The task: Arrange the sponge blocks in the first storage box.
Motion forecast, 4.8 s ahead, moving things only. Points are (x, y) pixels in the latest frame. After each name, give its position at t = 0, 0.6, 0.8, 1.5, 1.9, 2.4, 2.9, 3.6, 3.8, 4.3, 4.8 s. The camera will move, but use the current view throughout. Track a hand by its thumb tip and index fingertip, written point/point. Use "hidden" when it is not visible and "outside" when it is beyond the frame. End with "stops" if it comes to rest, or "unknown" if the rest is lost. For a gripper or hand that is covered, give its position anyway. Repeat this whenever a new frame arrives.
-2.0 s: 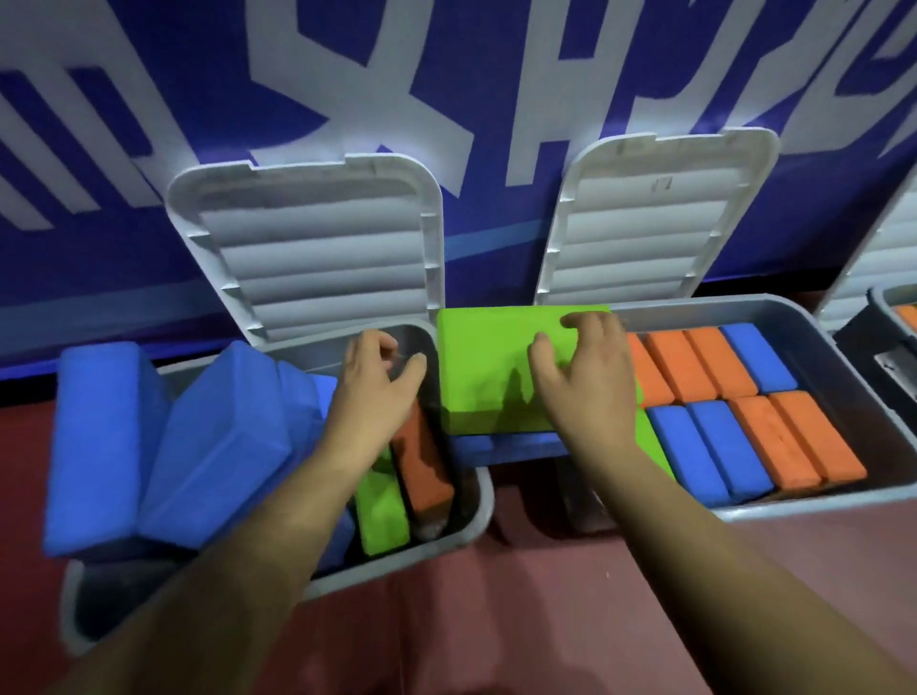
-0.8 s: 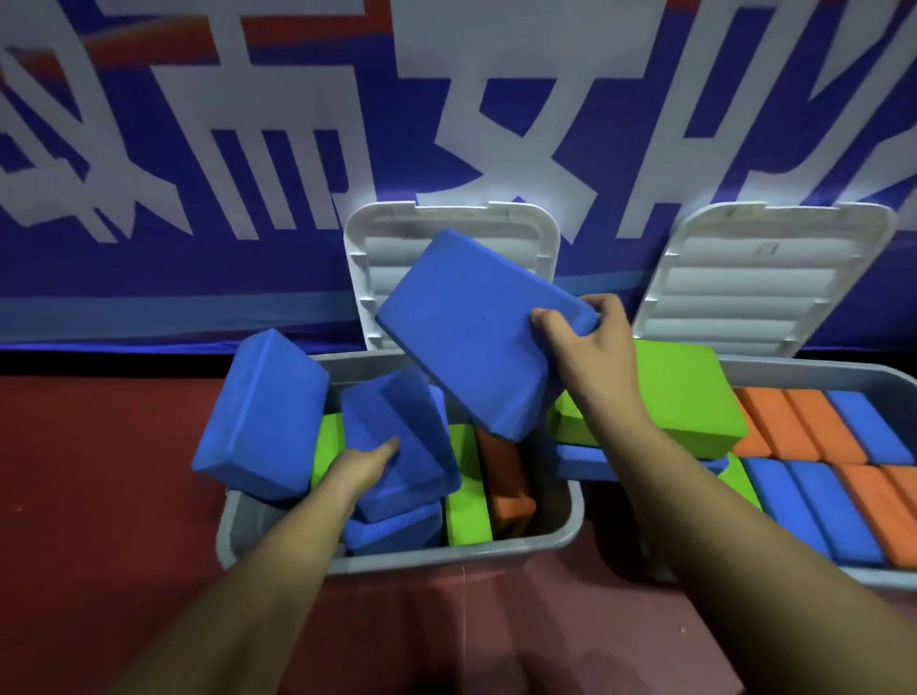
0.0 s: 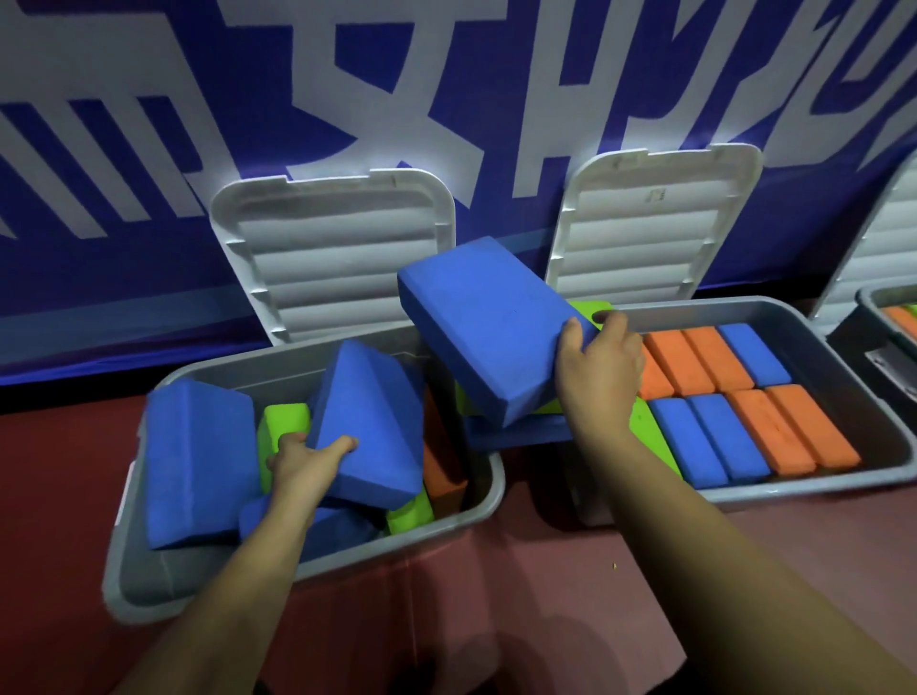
blue sponge block: (201, 461) (201, 461) (201, 461) (191, 455) (164, 460) (176, 511) (163, 540) (150, 551) stops
blue sponge block: (491, 327) (512, 317) stops
blue sponge block: (368, 423) (253, 364) (227, 372) (236, 429) (264, 449) (250, 444) (187, 427) (163, 432) (163, 427) (176, 416) (198, 413)
blue sponge block: (318, 527) (318, 527) (318, 527) (318, 527) (318, 527) (318, 527) (318, 527) (295, 523) (293, 522) (303, 470) (384, 403)
left hand: (356, 436)/(319, 444) (235, 398)/(246, 404) (219, 415)/(239, 416) (224, 515)/(153, 483) (179, 465)/(130, 432) (210, 454)/(163, 422) (197, 469)/(177, 443) (216, 420)/(158, 392) (211, 429)/(156, 390) (214, 416)/(161, 376) (240, 421)/(187, 376)
right hand: (576, 323)/(600, 324) (301, 383)/(372, 384) (252, 374)/(323, 371) (214, 384)/(243, 335) (245, 398)/(274, 352) (217, 376)/(256, 342) (148, 362)/(190, 329) (333, 535)/(307, 472) (324, 535)/(322, 476) (337, 485)/(354, 431) (380, 468)/(445, 440)

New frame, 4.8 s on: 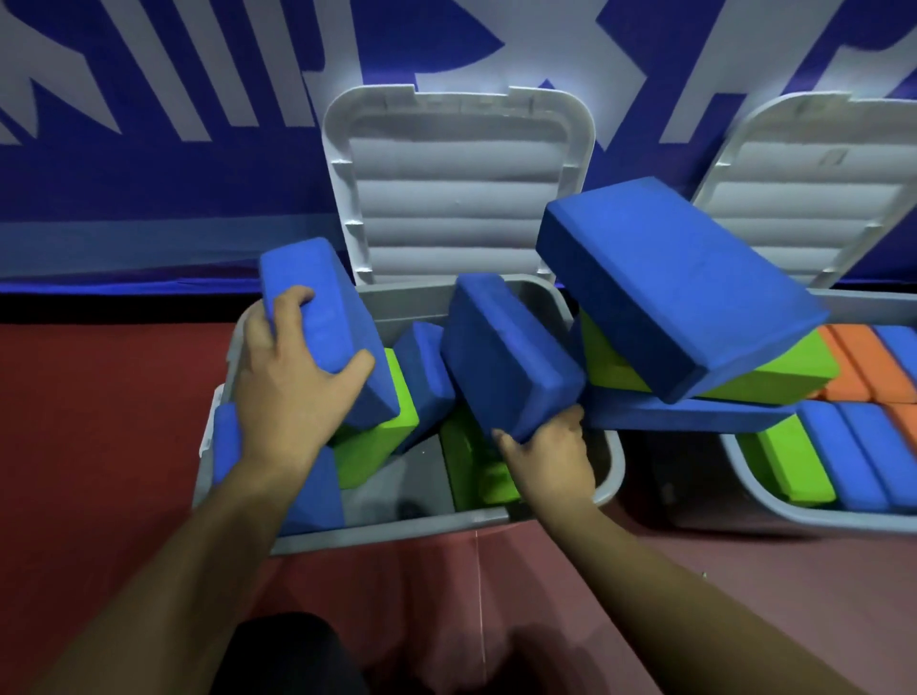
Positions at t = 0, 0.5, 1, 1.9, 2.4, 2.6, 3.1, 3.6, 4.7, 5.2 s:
blue sponge block: (294, 487) (294, 487) (294, 487) (294, 487) (294, 487) (294, 487) (283, 453) (248, 465) (243, 466) (247, 457)
blue sponge block: (328, 337) (396, 368) (457, 421) (432, 449) (417, 455) (415, 454) (419, 452) (413, 457) (352, 463) (352, 463)
blue sponge block: (509, 358) (517, 393) stops
green sponge block: (375, 427) (375, 427) (375, 427) (349, 403) (331, 369) (334, 366) (312, 374) (312, 374) (280, 363) (343, 363)
left hand: (360, 355)/(308, 295) (430, 398)/(387, 320) (360, 349)/(354, 343) (387, 387)/(367, 367) (360, 358)/(351, 333) (365, 349)/(343, 311) (322, 449)/(287, 414) (305, 471)/(271, 419) (341, 467)/(294, 433) (333, 469)/(313, 425)
right hand: (489, 432)/(561, 412) (408, 297)/(459, 282) (424, 383)/(447, 327) (429, 421)/(464, 365) (389, 431)/(440, 386) (387, 432)/(437, 387) (392, 428)/(440, 384) (382, 454)/(437, 386) (255, 366)/(313, 361) (367, 378)/(352, 337)

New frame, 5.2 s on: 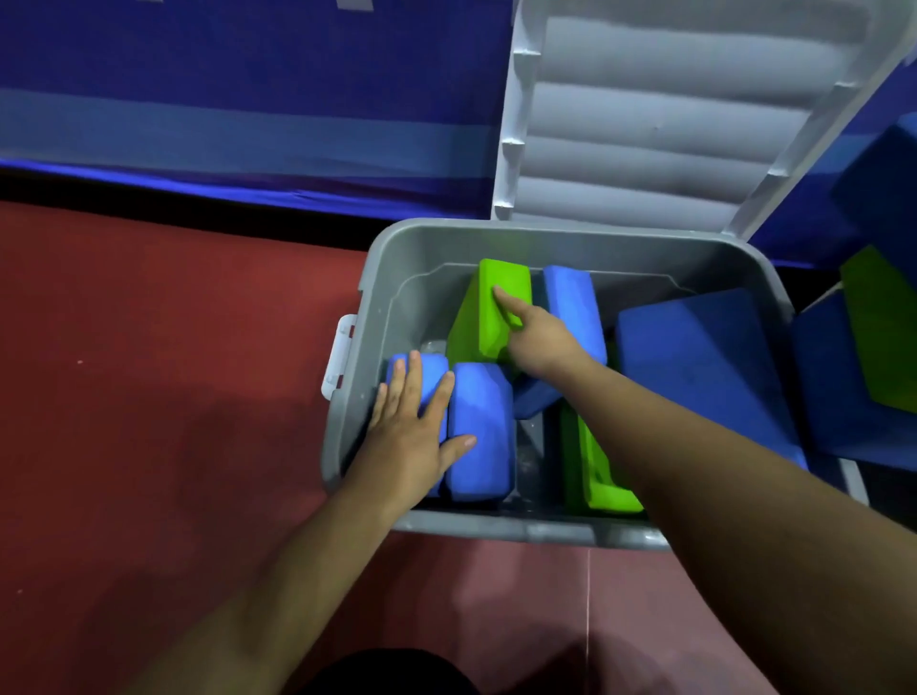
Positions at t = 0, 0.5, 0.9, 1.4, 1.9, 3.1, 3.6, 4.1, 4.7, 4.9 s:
blue sponge block: (417, 416) (417, 415) (424, 408) (430, 419) (429, 428) (440, 415) stops
blue sponge block: (705, 373) (705, 373) (705, 373) (705, 373) (705, 373) (685, 357) (726, 380) (583, 442) (565, 443) (565, 443)
blue sponge block: (570, 318) (570, 318) (570, 318) (547, 317) (531, 318) stops
green sponge block: (489, 312) (466, 278) (473, 297) (475, 306) stops
green sponge block: (602, 461) (602, 461) (602, 461) (602, 461) (602, 461) (602, 461) (602, 461) (602, 461) (621, 419) (613, 415)
left hand: (473, 436)/(445, 378) (469, 440)/(434, 362) (473, 436)/(436, 362) (474, 443)/(433, 363) (475, 446)/(432, 367) (633, 380)/(621, 399) (547, 460)/(503, 372) (494, 468)/(491, 368) (554, 486)/(493, 371) (552, 486)/(494, 372)
right hand: (517, 334)/(501, 282) (435, 310)/(459, 267) (440, 321)/(464, 284) (543, 351)/(584, 334) (521, 356)/(545, 359) (755, 447)/(753, 386) (734, 398)/(785, 327) (560, 356)/(572, 329) (604, 465)/(623, 470) (588, 466)/(600, 469)

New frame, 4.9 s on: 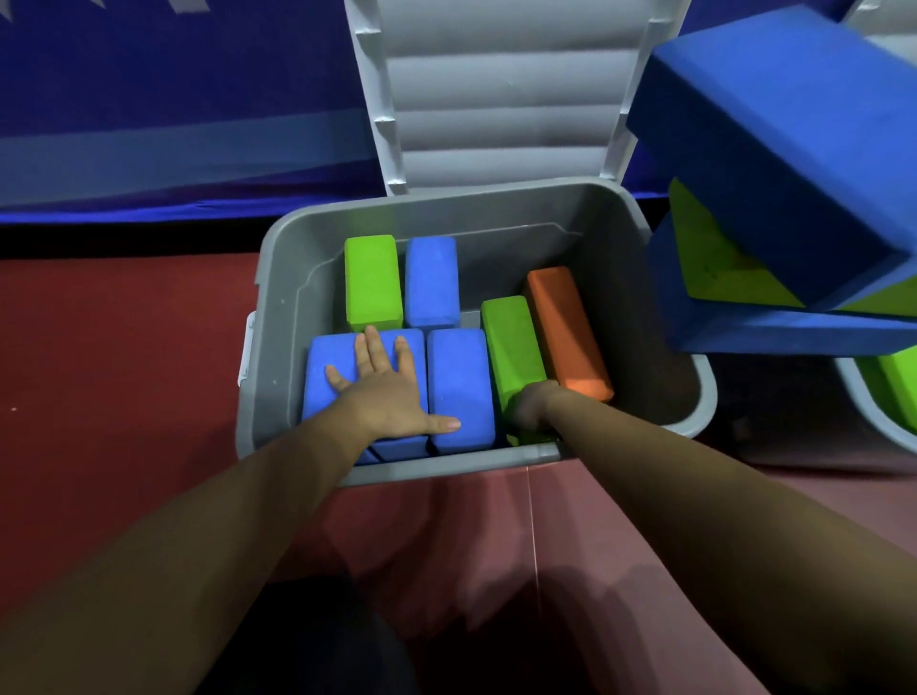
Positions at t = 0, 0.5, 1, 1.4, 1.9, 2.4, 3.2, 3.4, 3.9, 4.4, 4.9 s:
blue sponge block: (781, 150) (781, 150) (781, 150) (781, 150) (781, 150) (781, 150) (781, 150) (781, 150) (681, 147) (545, 124) (485, 207)
green sponge block: (514, 358) (524, 354) (517, 381) stops
orange sponge block: (567, 334) (567, 334) (567, 334) (580, 324) (567, 326) (620, 333) (567, 364) stops
left hand: (457, 429)/(397, 339) (458, 428)/(396, 339) (455, 425)/(394, 337) (524, 407)/(515, 335) (515, 400)/(510, 335) (514, 400)/(512, 333) (524, 374)/(498, 322) (604, 218)/(588, 250) (795, 125)/(751, 161) (480, 275)/(451, 252) (424, 323)/(419, 286)
right hand: (502, 408)/(518, 410) (511, 311)/(544, 283) (501, 368)/(539, 319) (570, 332)/(574, 346) (565, 385)/(589, 334) (556, 309)/(579, 304) (567, 339)/(596, 308) (705, 230)/(714, 220) outside (587, 90)/outside (484, 121)/(524, 103)

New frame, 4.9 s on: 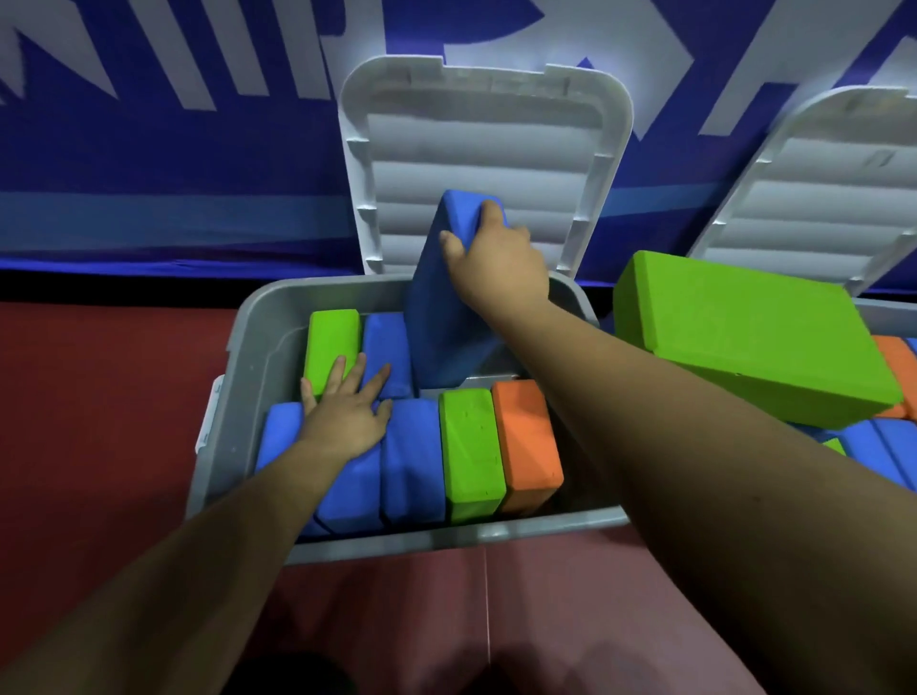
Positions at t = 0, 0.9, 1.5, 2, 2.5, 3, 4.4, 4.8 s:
blue sponge block: (453, 291) (438, 343) (446, 347) (429, 349) stops
green sponge block: (752, 338) (752, 338) (752, 338) (752, 338) (752, 338) (684, 333) (491, 309) (478, 343)
left hand: (390, 396)/(387, 360) (360, 364)/(310, 358) (358, 360)/(341, 311) (352, 355)/(324, 322) (376, 323)/(366, 317) (702, 336)/(629, 333) (483, 452)/(436, 371) (475, 451)/(433, 372)
right hand: (452, 232)/(487, 218) (434, 341)/(446, 311) (452, 338)/(461, 314) (438, 349)/(450, 347) (479, 303)/(492, 289) (807, 350)/(871, 350) (478, 336)/(499, 294) (475, 364)/(499, 338)

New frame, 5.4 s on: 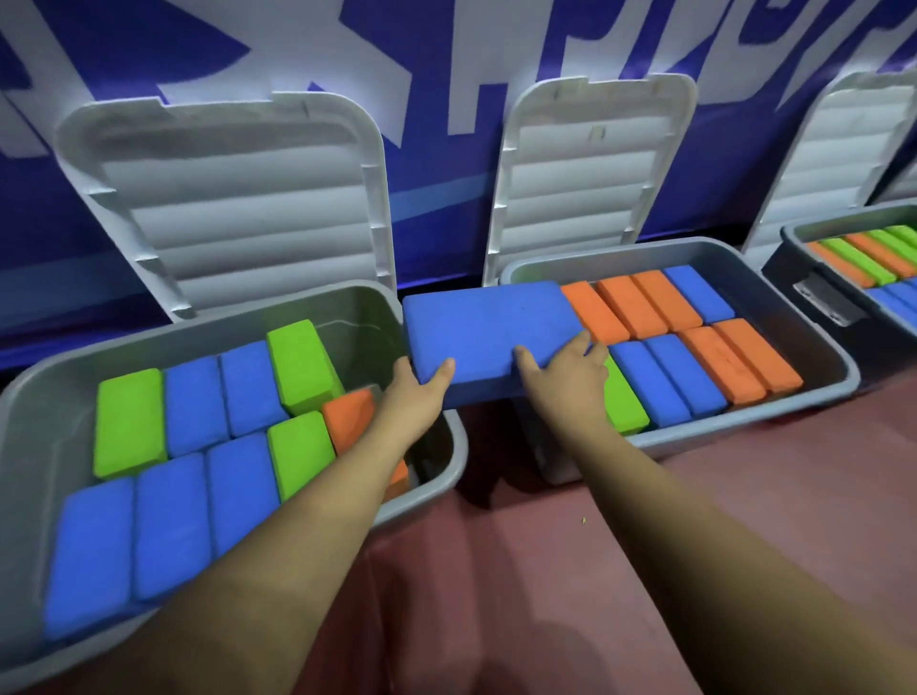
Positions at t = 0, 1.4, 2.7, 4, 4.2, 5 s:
blue sponge block: (491, 341) (343, 341) (352, 359) stops
left hand: (452, 355)/(425, 362) (305, 426)/(273, 383) (327, 433)/(309, 381) (253, 468)/(248, 406) (239, 476)/(246, 407) (213, 491)/(213, 414)
right hand: (523, 349)/(589, 341) (338, 373)/(347, 341) (379, 415)/(363, 372) (266, 484)/(276, 405) (253, 494)/(266, 406) (272, 491)/(274, 410)

